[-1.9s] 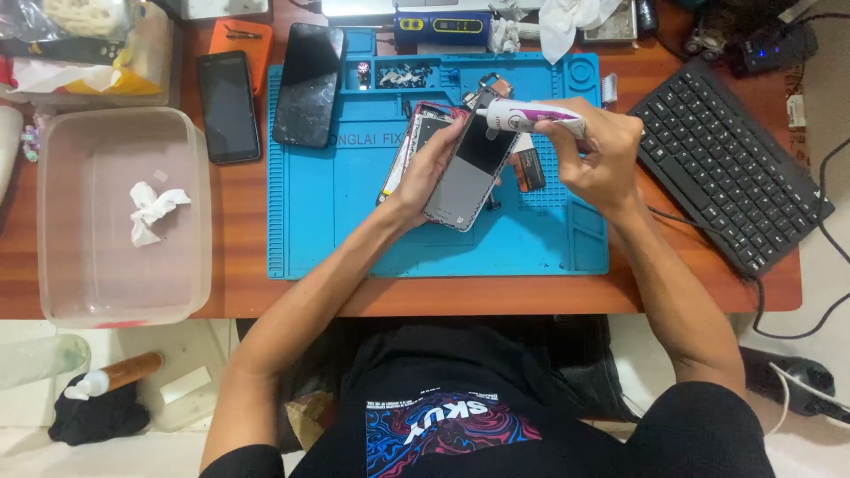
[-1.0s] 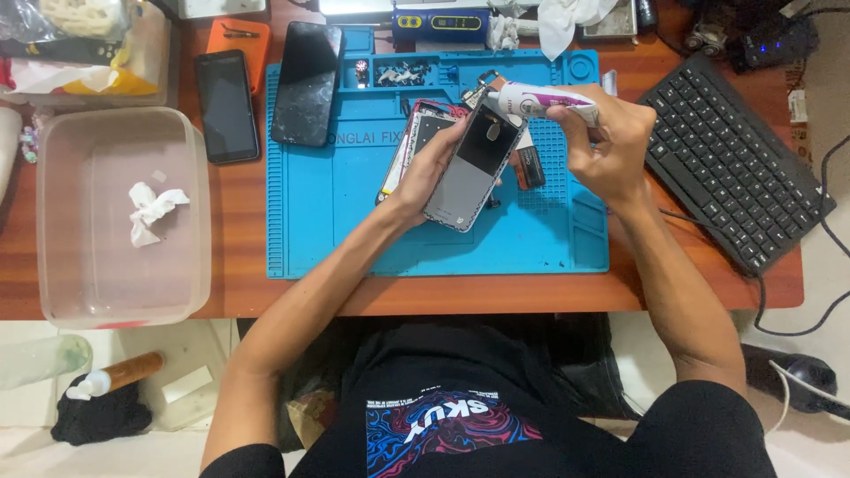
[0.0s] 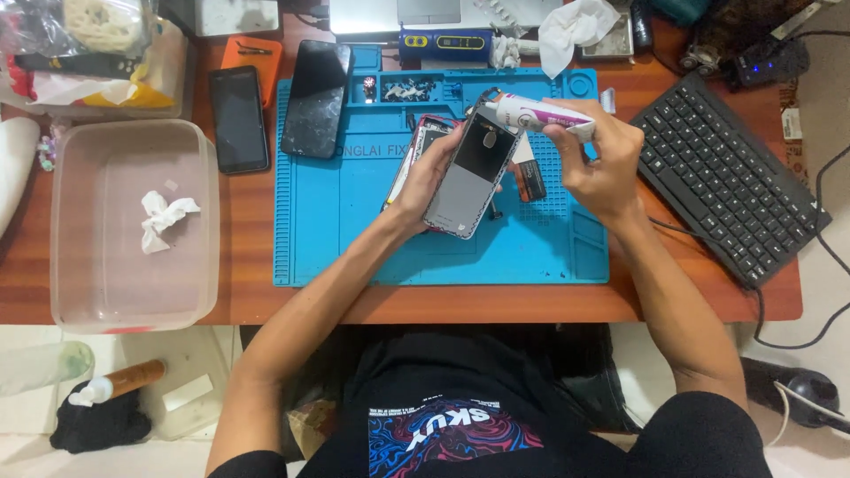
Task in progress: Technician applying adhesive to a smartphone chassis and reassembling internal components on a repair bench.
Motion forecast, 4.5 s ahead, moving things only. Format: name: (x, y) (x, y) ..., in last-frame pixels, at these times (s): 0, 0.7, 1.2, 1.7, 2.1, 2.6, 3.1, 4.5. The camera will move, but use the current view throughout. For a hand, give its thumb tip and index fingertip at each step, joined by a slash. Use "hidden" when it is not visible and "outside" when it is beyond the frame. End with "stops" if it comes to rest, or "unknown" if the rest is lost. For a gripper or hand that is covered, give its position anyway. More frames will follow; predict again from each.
white and purple glue tube: (543, 117) (544, 119) (548, 118) (570, 100) (509, 136) (507, 142) (509, 142) (552, 102)
red phone back cover with grey inside: (471, 171) (474, 171) (469, 165) (358, 84) (401, 96) (422, 101) (436, 107) (394, 87)
left hand: (454, 117)/(493, 148) (452, 121)/(497, 142) (449, 120)/(493, 144) (309, 62)/(366, 39) (353, 73)/(407, 50) (380, 82)/(434, 61) (401, 88)/(444, 66) (355, 75)/(408, 54)
right hand: (544, 120)/(545, 108) (548, 120)/(548, 116) (553, 115)/(551, 116) (577, 112)/(574, 97) (520, 152)/(517, 123) (520, 164)/(516, 128) (521, 164)/(519, 128) (569, 111)/(550, 110)

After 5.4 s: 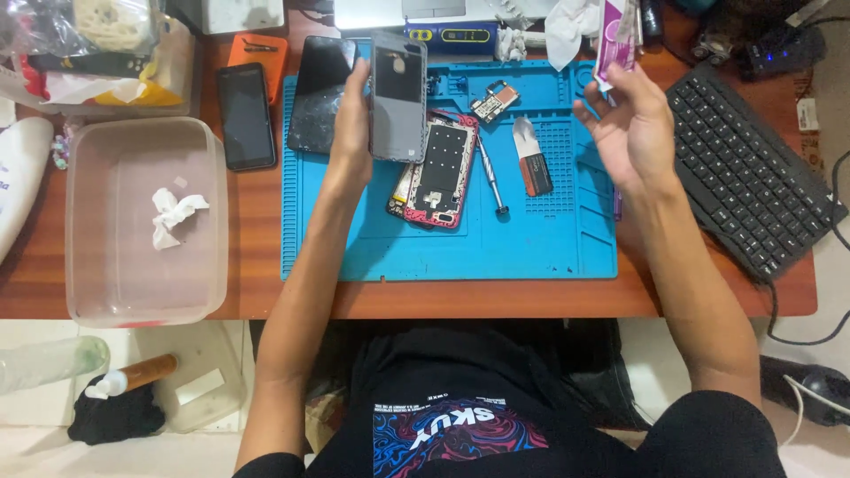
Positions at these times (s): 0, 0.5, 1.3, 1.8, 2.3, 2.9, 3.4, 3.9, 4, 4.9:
white and purple glue tube: (616, 40) (610, 45) (504, 128) (424, 86) (382, 83) (341, 74) (351, 80) (357, 82) (358, 82) (348, 93)
red phone back cover with grey inside: (398, 101) (399, 107) (401, 107) (401, 107) (401, 107) (401, 107) (401, 107) (401, 107) (400, 107) (427, 79)
left hand: (360, 68)/(389, 57) (394, 78)/(363, 31) (505, 168)/(511, 120) (432, 89)/(443, 82) (403, 78)/(394, 58) (364, 72)/(358, 74) (367, 88)/(363, 90) (373, 90)/(370, 92) (375, 87)/(372, 86) (373, 75)/(378, 71)
right hand: (611, 69)/(606, 56) (597, 72)/(595, 55) (474, 170)/(479, 164) (545, 104)/(555, 79) (493, 157)/(495, 138) (490, 156)/(484, 142) (445, 97)/(435, 81) (410, 109)/(417, 80) (409, 106)/(418, 76) (439, 55)/(447, 24)

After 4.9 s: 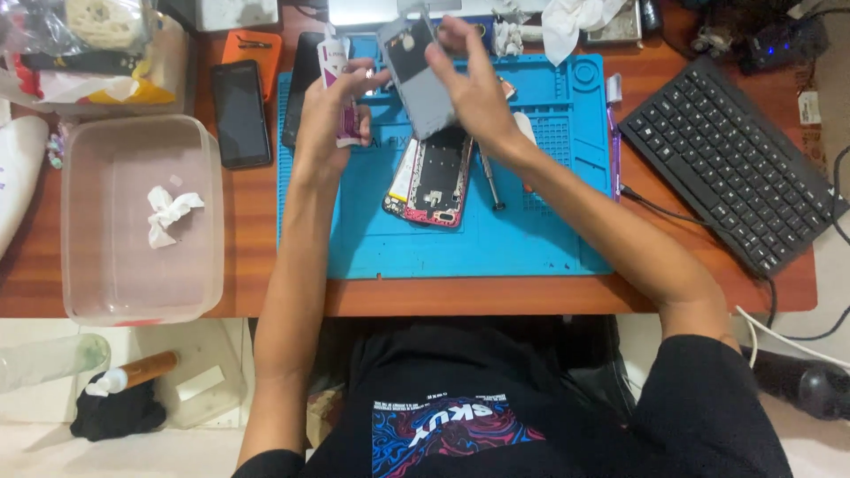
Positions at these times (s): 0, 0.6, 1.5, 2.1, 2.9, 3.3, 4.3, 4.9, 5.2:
white and purple glue tube: (341, 90) (350, 72) (403, 97) (411, 98) (446, 128) (470, 147) (472, 154) stops
red phone back cover with grey inside: (421, 76) (502, 65) (535, 101) stops
small black glue cap: hidden hidden hidden hidden hidden (548, 103) (540, 116) stops
left hand: (366, 71)/(372, 67) (381, 78)/(375, 67) (415, 111)/(409, 97) (423, 110)/(420, 102) (481, 141)/(482, 128) (495, 158)/(496, 146) (495, 165)/(494, 150) stops
right hand: (433, 51)/(442, 19) (564, 24)/(519, 15) (553, 86)/(572, 45) (515, 121)/(533, 78) (488, 153)/(484, 137) (542, 107)/(538, 93) (534, 116)/(529, 108) (537, 116)/(532, 107) (528, 118)/(526, 104)

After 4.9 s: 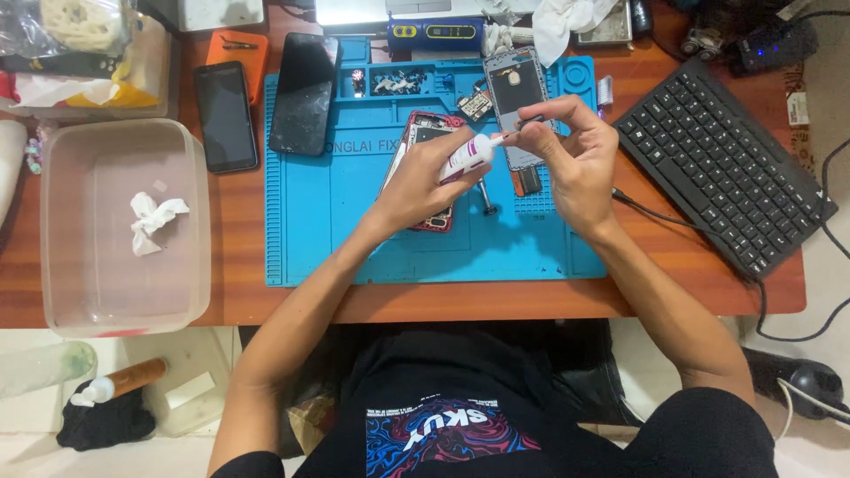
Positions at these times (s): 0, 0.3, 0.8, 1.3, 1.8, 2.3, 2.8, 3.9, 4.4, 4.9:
white and purple glue tube: (464, 158) (460, 159) (456, 156) (459, 163) (461, 161) (459, 156) (365, 97) hidden (359, 115) (359, 115)
red phone back cover with grey inside: (519, 106) (519, 106) (519, 106) (519, 106) (519, 106) (519, 106) (516, 108) (500, 96) (447, 134) (464, 135)
small black glue cap: (530, 122) (526, 122) (494, 141) hidden hidden hidden hidden hidden (374, 62) (374, 62)
left hand: (487, 169)/(486, 154) (481, 169)/(482, 151) (463, 164)/(469, 136) (460, 170)/(471, 145) (460, 168)/(469, 144) (456, 162)/(463, 137) (374, 111)/(353, 85) (421, 97)/(402, 53) (445, 150)/(451, 85) (456, 171)/(459, 108)
right hand: (527, 121)/(522, 111) (518, 123)/(515, 108) (501, 143)/(495, 132) (496, 142)/(507, 173) (498, 136)/(506, 176) (491, 138)/(499, 170) (487, 143)/(556, 71) (491, 144)/(540, 68) (510, 162)/(488, 102) (524, 119)/(468, 144)

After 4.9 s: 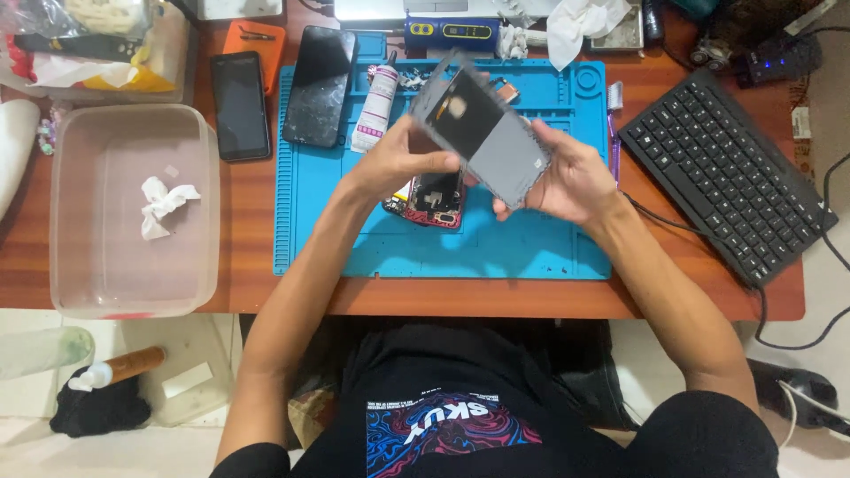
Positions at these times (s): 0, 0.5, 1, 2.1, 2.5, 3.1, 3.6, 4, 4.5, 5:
red phone back cover with grey inside: (481, 131) (529, 80) (553, 64) (554, 72) (554, 71) (567, 64) (561, 67) (496, 93) (484, 110) (470, 123)
red phone chassis frame: (440, 173) (443, 166) (440, 164) (451, 183) (453, 182) (470, 124) (472, 116) (455, 119) (454, 125) (458, 131)
left hand: (469, 167)/(475, 105) (471, 192)/(423, 129) (444, 215)/(419, 155) (457, 245)/(410, 177) (440, 230)/(415, 185) (487, 145)/(468, 97) (489, 143)/(459, 65) (447, 113)/(427, 45) (447, 125)/(436, 55) (450, 131)/(440, 58)
right hand: (539, 118)/(484, 140) (567, 107)/(506, 89) (579, 89)/(539, 65) (575, 97)/(551, 69) (575, 97)/(555, 69) (585, 97)/(567, 69) (568, 107)/(561, 70) (498, 163)/(507, 96) (483, 173)/(492, 112) (475, 184)/(480, 122)

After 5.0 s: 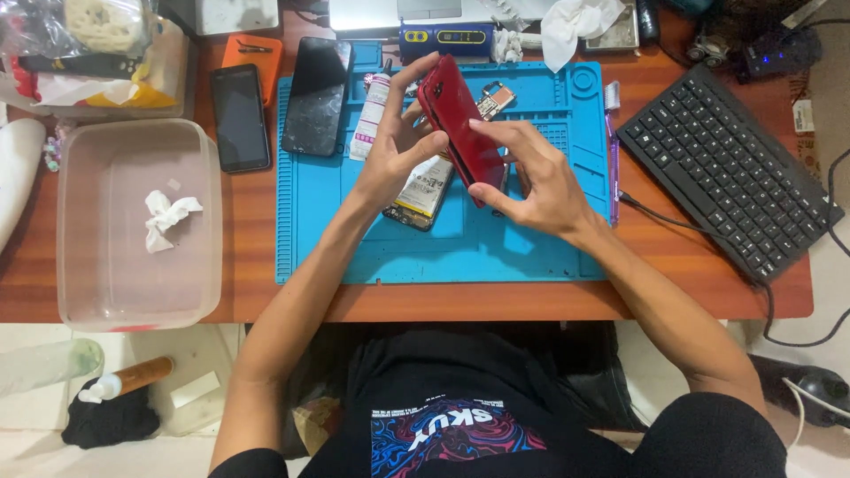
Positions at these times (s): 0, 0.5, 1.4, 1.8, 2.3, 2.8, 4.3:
red phone back cover with grey inside: (465, 127) (463, 130) (461, 131) (457, 129) (442, 123) (441, 133) (468, 167)
red phone chassis frame: (453, 135) (459, 133) (458, 132) (454, 130) (440, 126) (439, 135) (468, 167)
left hand: (445, 136)/(432, 64) (447, 141)/(436, 66) (448, 142)/(435, 72) (449, 138)/(432, 72) (422, 109)/(402, 60) (439, 118)/(426, 65) (485, 166)/(482, 116)
right hand: (472, 187)/(475, 126) (471, 192)/(471, 128) (470, 194)/(467, 132) (468, 193)/(466, 131) (471, 199)/(470, 148) (443, 211)/(440, 177) (511, 159)/(514, 132)

